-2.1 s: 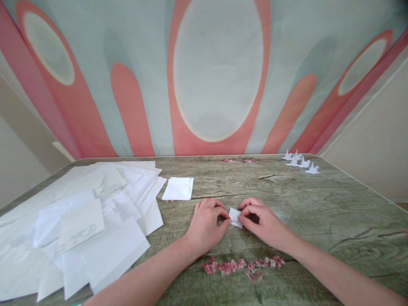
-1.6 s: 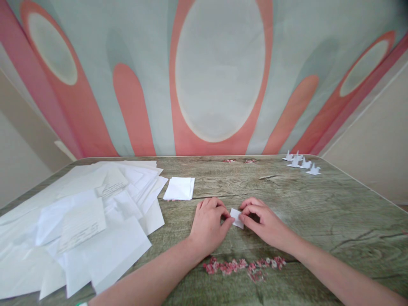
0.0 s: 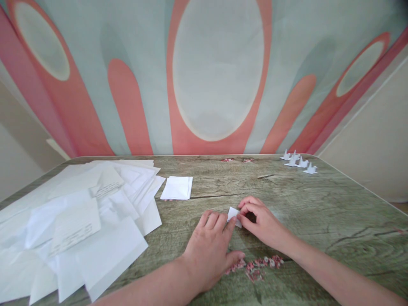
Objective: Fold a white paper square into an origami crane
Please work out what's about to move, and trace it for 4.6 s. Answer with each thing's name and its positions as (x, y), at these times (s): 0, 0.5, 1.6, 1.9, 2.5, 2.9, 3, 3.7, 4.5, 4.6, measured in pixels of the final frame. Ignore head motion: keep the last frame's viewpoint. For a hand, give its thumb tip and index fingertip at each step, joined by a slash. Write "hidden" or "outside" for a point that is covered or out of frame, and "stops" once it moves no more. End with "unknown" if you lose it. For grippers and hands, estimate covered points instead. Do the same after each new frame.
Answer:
left hand: (245, 255)/(238, 220) (244, 255)/(235, 221) (227, 231)/(239, 218) (236, 241)/(237, 222) stops
right hand: (241, 216)/(242, 221) (241, 215)/(242, 221) (241, 215)/(243, 220) (241, 215)/(244, 219) (241, 214)/(243, 219) (241, 214)/(243, 219) (241, 214)/(243, 219) (247, 212)/(242, 212) (251, 229)/(239, 222) (253, 229)/(241, 222)

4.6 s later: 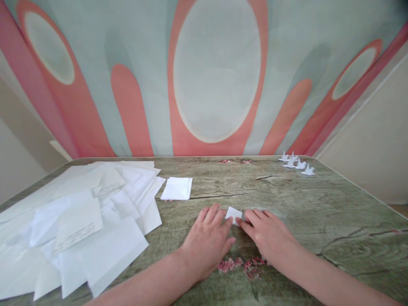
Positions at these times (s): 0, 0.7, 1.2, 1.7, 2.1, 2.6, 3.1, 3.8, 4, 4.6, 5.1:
small folded white paper: (233, 215) (233, 215) (233, 215) (234, 216) (233, 216) (233, 214) (231, 212) (227, 208) (226, 208) (222, 214) (223, 214)
left hand: (236, 240)/(235, 221) (237, 241)/(235, 220) (236, 242)/(231, 220) (233, 243)/(228, 221) (233, 242)/(229, 220) (233, 242)/(228, 221) (231, 237)/(230, 220) (234, 240)/(232, 220) (227, 233)/(232, 224) (219, 221)/(226, 213) (222, 219)/(226, 219)
right hand: (251, 229)/(239, 222) (249, 226)/(237, 218) (247, 228)/(237, 220) (249, 225)/(241, 220) (250, 221)/(240, 214) (244, 227)/(236, 222) (250, 222)/(239, 215) (244, 221)/(232, 211) (241, 224)/(229, 214) (233, 226)/(224, 218) (233, 224)/(224, 219)

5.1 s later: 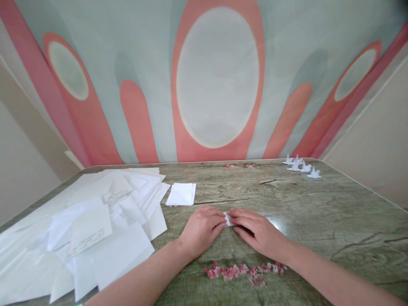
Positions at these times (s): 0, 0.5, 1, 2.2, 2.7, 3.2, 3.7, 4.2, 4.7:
left hand: (226, 224)/(230, 225) (224, 219)/(227, 222) (224, 217)/(227, 217) (224, 218)/(226, 221) (224, 218)/(226, 221) (225, 218)/(226, 221) (225, 218)/(228, 219) (230, 233)/(229, 224) (235, 242)/(230, 219)
right hand: (238, 230)/(228, 224) (236, 224)/(231, 225) (236, 221)/(232, 224) (240, 222)/(239, 226) (242, 223)/(238, 224) (253, 237)/(234, 225) (249, 235)/(235, 225) stops

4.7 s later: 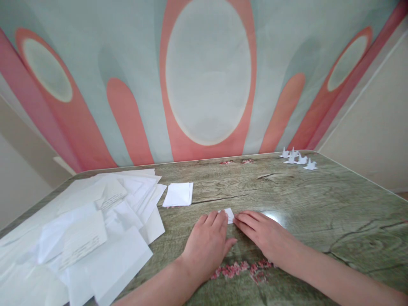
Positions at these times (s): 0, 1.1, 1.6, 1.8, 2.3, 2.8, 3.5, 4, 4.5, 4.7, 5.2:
left hand: (234, 240)/(229, 217) (224, 218)/(231, 215) (224, 217)/(231, 215) (223, 217)/(230, 216) (229, 230)/(230, 218) (235, 247)/(232, 219) (225, 237)/(224, 219) (235, 247)/(232, 218) (235, 249)/(232, 218) (235, 248)/(232, 218) (233, 245)/(231, 217)

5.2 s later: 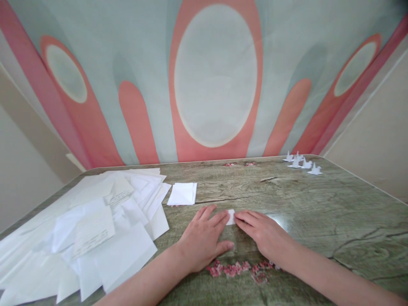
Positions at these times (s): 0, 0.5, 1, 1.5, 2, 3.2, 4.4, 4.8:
left hand: (235, 245)/(233, 217) (233, 244)/(232, 217) (225, 227)/(229, 221) (223, 225)/(224, 217) (223, 226)/(221, 219) (223, 214)/(222, 220) (225, 227)/(224, 229) (224, 222)/(225, 228)
right hand: (247, 227)/(233, 222) (260, 216)/(247, 222) (244, 220)/(237, 214) (233, 223)/(231, 219) (233, 224)/(234, 221) (236, 213)/(232, 223) (235, 225)/(233, 230) (233, 223)/(233, 229)

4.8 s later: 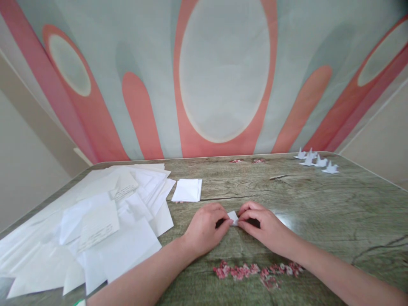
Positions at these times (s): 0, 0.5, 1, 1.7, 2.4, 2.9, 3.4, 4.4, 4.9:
left hand: (231, 221)/(231, 228) (231, 219)/(233, 216) (231, 219)/(233, 217) (230, 219)/(233, 218) (229, 218)/(232, 218) (229, 217)/(232, 218) (228, 218)/(231, 219) (229, 221)/(229, 223) (228, 221)/(230, 219)
right hand: (241, 223)/(240, 228) (242, 222)/(242, 226) (254, 233)/(234, 226) (262, 231)/(238, 225) (262, 239)/(239, 227) (257, 237)/(237, 228) (243, 225)/(242, 227) (239, 220)/(241, 225) (240, 220)/(241, 223)

